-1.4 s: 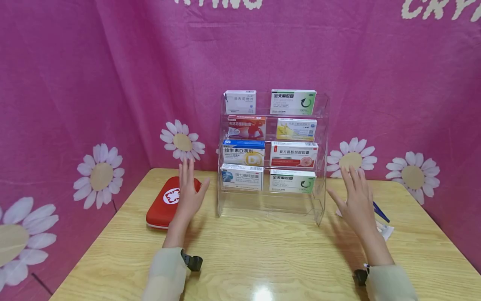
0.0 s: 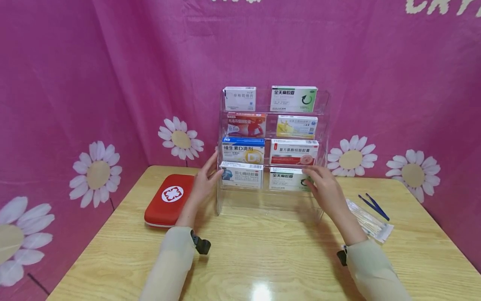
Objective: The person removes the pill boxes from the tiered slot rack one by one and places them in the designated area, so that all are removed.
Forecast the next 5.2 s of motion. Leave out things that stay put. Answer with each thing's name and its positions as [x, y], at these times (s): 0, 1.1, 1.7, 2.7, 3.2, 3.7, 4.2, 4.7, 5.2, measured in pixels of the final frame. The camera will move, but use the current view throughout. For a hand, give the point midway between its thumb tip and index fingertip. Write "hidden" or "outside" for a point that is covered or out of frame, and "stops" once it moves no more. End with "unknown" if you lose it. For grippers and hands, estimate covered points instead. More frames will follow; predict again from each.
white and green pill box: [292, 179] [292, 175] [293, 165] [259, 190] [241, 209] [230, 223] [223, 227] [222, 226] [220, 233]
right hand: [304, 175] [307, 171] [310, 164] [278, 188] [258, 203] [245, 213] [240, 219] [241, 217] [239, 220]

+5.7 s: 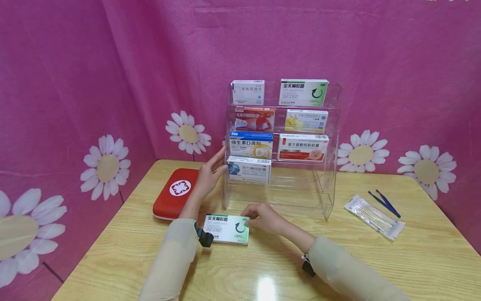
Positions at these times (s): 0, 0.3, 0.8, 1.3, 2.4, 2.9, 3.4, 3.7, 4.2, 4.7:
white pill box with blue head graphic: [249, 170] [249, 170] [249, 170] [249, 170] [248, 170] [251, 168] [258, 163] [260, 167] [267, 196] [278, 223]
right hand: [246, 218] [247, 219] [248, 213] [265, 182] [267, 167] [270, 166] [277, 164] [280, 168] [290, 193] [298, 214]

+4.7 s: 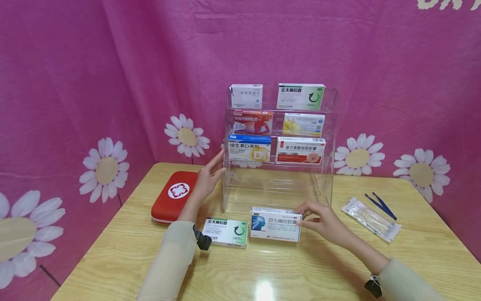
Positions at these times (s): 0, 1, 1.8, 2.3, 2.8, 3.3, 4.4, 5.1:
white pill box with blue head graphic: [276, 225] [273, 235] stops
right hand: [296, 215] [291, 224] [290, 225] [296, 209] [308, 167] [315, 143] [313, 142] [316, 147]

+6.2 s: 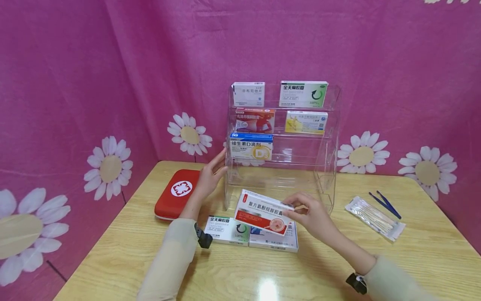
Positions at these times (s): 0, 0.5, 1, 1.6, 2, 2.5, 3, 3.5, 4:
white and red pill box: [264, 212] [246, 250] [237, 258] [231, 264] [223, 264] stops
right hand: [284, 206] [265, 235] [259, 245] [254, 250] [247, 250] [246, 249] [251, 231] [269, 165] [270, 142]

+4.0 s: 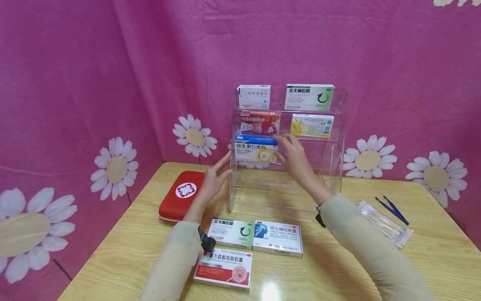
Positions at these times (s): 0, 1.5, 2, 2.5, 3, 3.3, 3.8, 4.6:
blue, white and orange vitamin D box: [256, 149] [271, 141] [278, 180] [282, 235] [284, 271] [283, 274] stops
right hand: [275, 145] [292, 143] [302, 180] [305, 227] [306, 255] [305, 258] [302, 259] [301, 256]

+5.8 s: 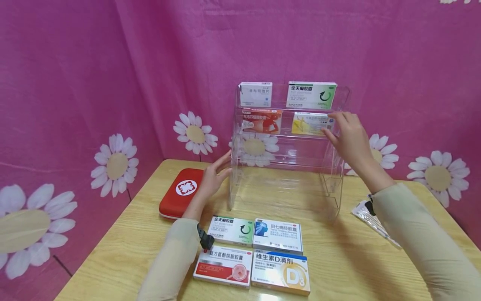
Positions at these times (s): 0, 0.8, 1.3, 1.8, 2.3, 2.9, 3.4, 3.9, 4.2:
white and yellow pill box: [313, 124] [310, 124] [309, 122] [310, 110] [318, 126] [327, 199] [332, 233] [328, 240] [327, 241]
right hand: [326, 124] [324, 121] [323, 119] [327, 112] [337, 128] [343, 197] [345, 226] [338, 230] [336, 232]

